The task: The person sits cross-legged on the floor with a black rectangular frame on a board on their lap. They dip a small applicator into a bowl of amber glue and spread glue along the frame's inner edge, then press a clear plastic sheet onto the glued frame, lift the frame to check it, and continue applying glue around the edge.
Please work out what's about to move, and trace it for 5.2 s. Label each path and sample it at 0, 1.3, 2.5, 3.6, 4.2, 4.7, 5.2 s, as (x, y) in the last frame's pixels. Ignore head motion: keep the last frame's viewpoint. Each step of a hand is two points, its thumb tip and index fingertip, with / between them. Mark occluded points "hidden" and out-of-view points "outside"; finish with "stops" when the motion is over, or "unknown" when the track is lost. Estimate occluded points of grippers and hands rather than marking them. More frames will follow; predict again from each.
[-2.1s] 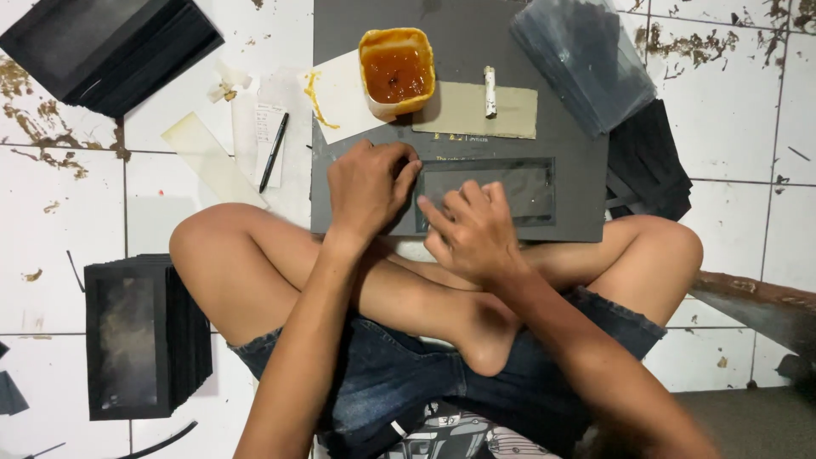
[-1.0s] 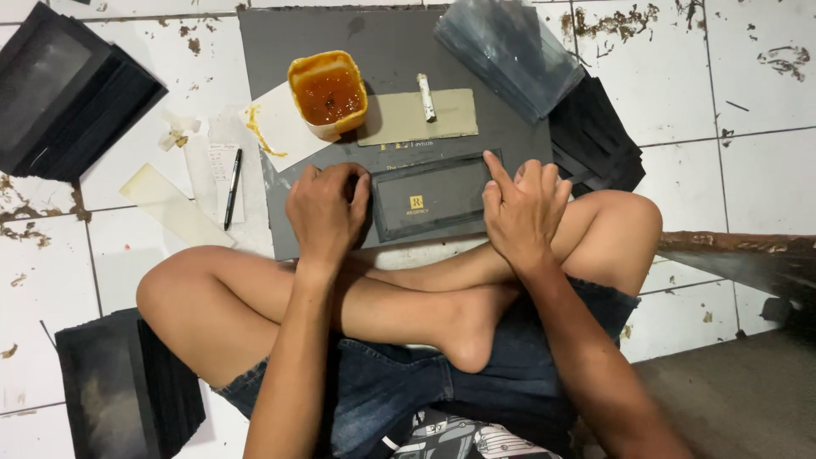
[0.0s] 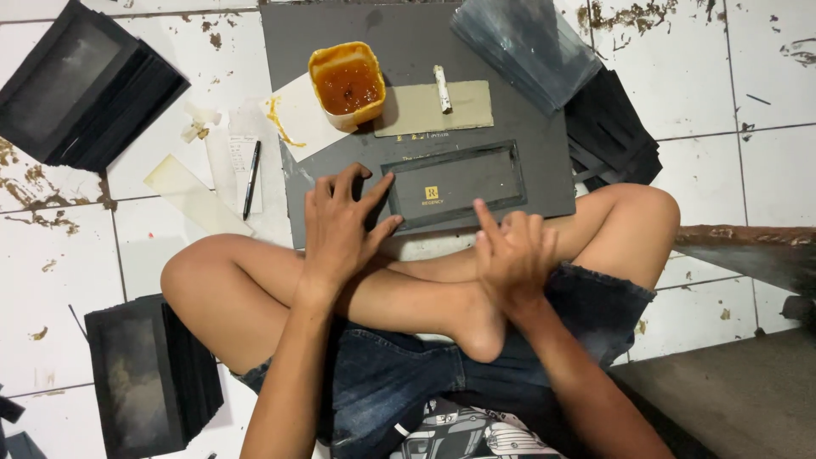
left hand: (400, 220)/(391, 179) (483, 169)/(503, 146) (508, 219)/(535, 169) (452, 175)/(487, 144) (393, 225)/(386, 193) (371, 206)/(371, 176) (372, 199)/(375, 178)
right hand: (480, 233)/(476, 201) (527, 224)/(516, 200) (566, 225)/(550, 225) (515, 219)/(503, 185) (498, 234)/(485, 196) (469, 227)/(460, 191) (460, 180)/(456, 153)

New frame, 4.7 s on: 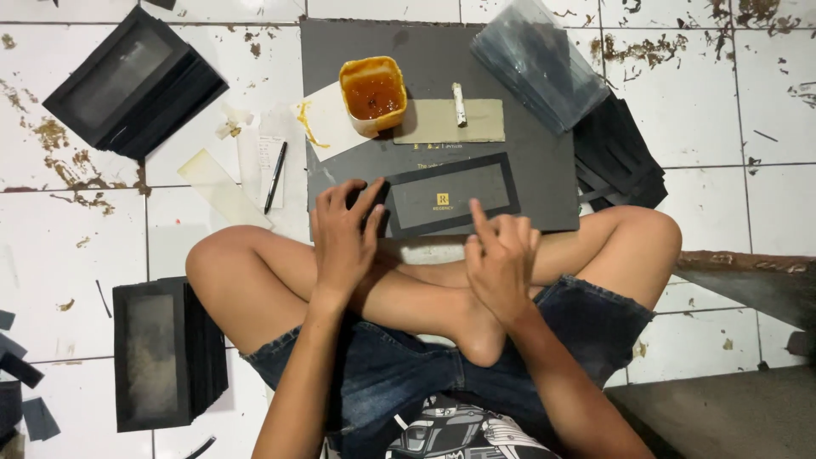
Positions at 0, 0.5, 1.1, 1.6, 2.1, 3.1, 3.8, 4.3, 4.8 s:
black rectangular frame with clear window: (451, 194) (451, 194) (451, 194) (451, 194) (449, 195) (234, 301) (161, 344) (166, 338) (162, 335)
left hand: (383, 207)/(386, 179) (384, 201)/(389, 182) (382, 179)/(378, 178) (384, 179)/(377, 180) (402, 246)/(412, 208) (168, 379)/(130, 364) (128, 431)/(130, 425) (134, 425)/(114, 431) (114, 438)/(84, 442)
right hand: (475, 236)/(468, 200) (469, 191)/(466, 166) (420, 211)/(408, 185) (404, 255)/(395, 224) (497, 270)/(482, 248) (287, 262)/(278, 239) (137, 288)/(124, 281) (140, 285)/(130, 279) (125, 283)/(122, 276)

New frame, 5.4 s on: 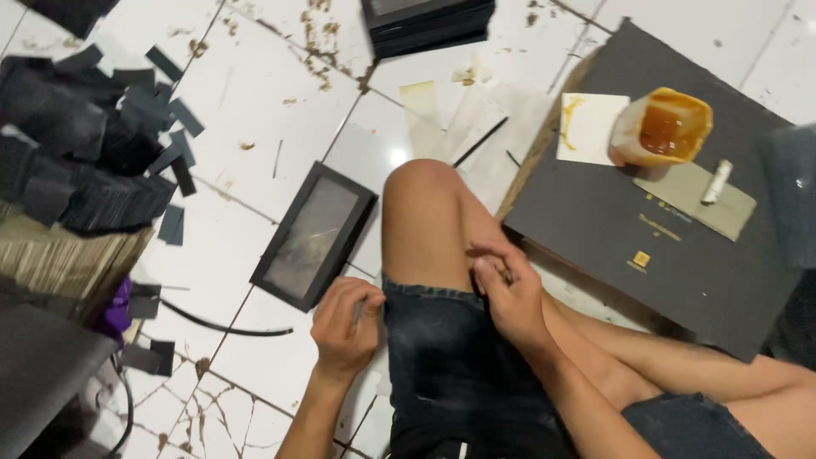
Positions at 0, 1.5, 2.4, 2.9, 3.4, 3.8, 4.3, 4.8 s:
black rectangular open frame: hidden outside (793, 389) (719, 312) (725, 301) (729, 305) (710, 292) (710, 292)
small white glue applicator stick: (718, 181) (718, 181) (718, 181) (718, 181) (718, 181) (718, 181) (766, 218) (754, 254)
left hand: (386, 287)/(383, 293) (727, 366)/(745, 360) (641, 278)/(637, 272) (622, 279)/(628, 257) (645, 287)/(664, 252) (643, 274)/(663, 245) (638, 262)/(654, 235) (695, 185)/(692, 192)
right hand: (477, 262)/(472, 239) outside outside (760, 329)/(796, 316) (752, 325)/(779, 297) (764, 310)/(784, 296) (770, 226)/(769, 226) (768, 254)/(772, 246)

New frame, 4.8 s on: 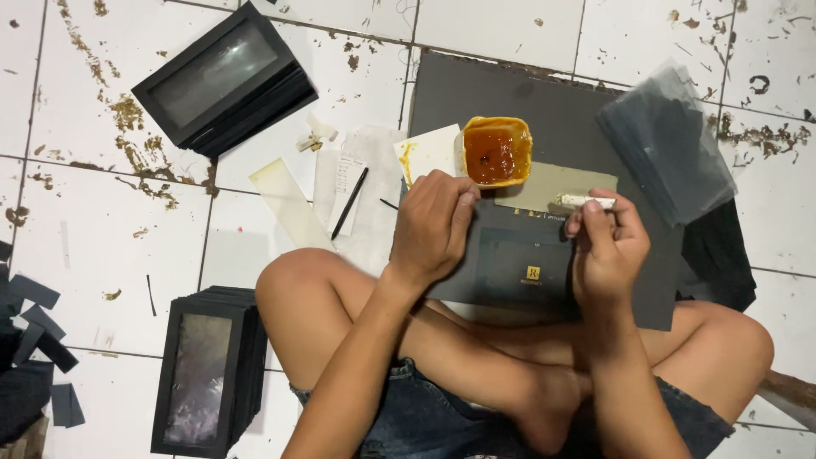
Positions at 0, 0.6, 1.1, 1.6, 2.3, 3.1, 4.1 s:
small white glue applicator stick: (587, 201) (575, 237) (578, 223) (502, 154) (528, 175) (616, 261) (567, 242)
left hand: (472, 192)/(479, 194) (475, 195)/(471, 214) (438, 182)/(446, 203) (457, 169)/(459, 155) (431, 163)/(441, 157) (465, 212)/(470, 204) (487, 266)/(493, 232)
right hand: (592, 203)/(596, 191) (585, 236)/(585, 227) (592, 227)/(597, 218) (495, 153)/(503, 142) (532, 168)/(531, 165) (642, 251)/(620, 253) (583, 239)/(581, 232)

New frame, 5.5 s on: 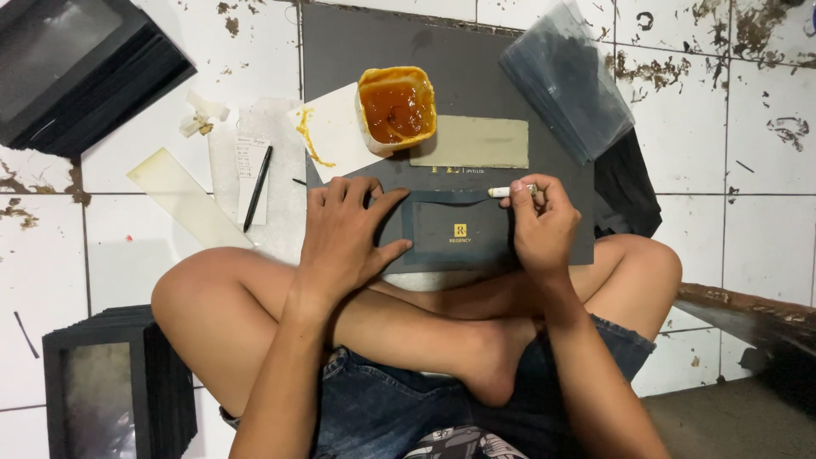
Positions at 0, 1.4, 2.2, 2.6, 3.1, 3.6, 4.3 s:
small white glue applicator stick: (511, 191) (421, 199) (520, 152) (406, 109) (426, 112) (503, 169) (520, 191)
right hand: (517, 181)/(517, 185) (416, 198)/(419, 194) (532, 157)/(525, 149) (407, 111)/(404, 99) (431, 94)/(435, 100) (522, 152)/(510, 156) (532, 184)/(530, 185)

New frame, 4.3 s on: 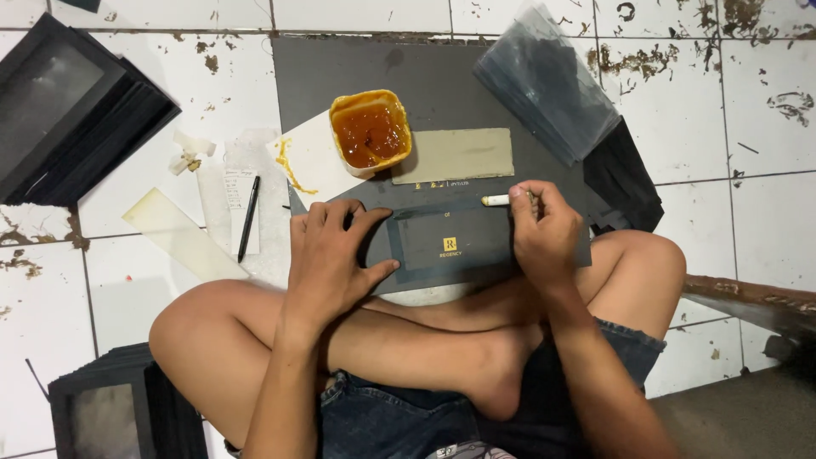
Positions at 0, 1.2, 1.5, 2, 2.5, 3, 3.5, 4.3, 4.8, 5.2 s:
small white glue applicator stick: (505, 200) (498, 204) (506, 203) (547, 194) (533, 198) (495, 161) (364, 139) (455, 208) (418, 213) (407, 217)
left hand: (395, 269)/(387, 214) (395, 269)/(385, 216) (397, 268)/(387, 215) (399, 266)/(389, 214) (396, 266)/(388, 215) (395, 267)/(387, 214) (391, 267)/(383, 218) (372, 209)/(373, 204) (383, 206)/(370, 192) (382, 207)/(370, 193)
right hand: (517, 192)/(515, 194) (497, 200)/(500, 201) (507, 203)/(511, 206) (547, 191)/(550, 196) (531, 192)/(534, 198) (500, 166)/(506, 157) (355, 130)/(370, 124) (474, 188)/(466, 194) (422, 211)/(423, 204) (407, 214)/(409, 212)

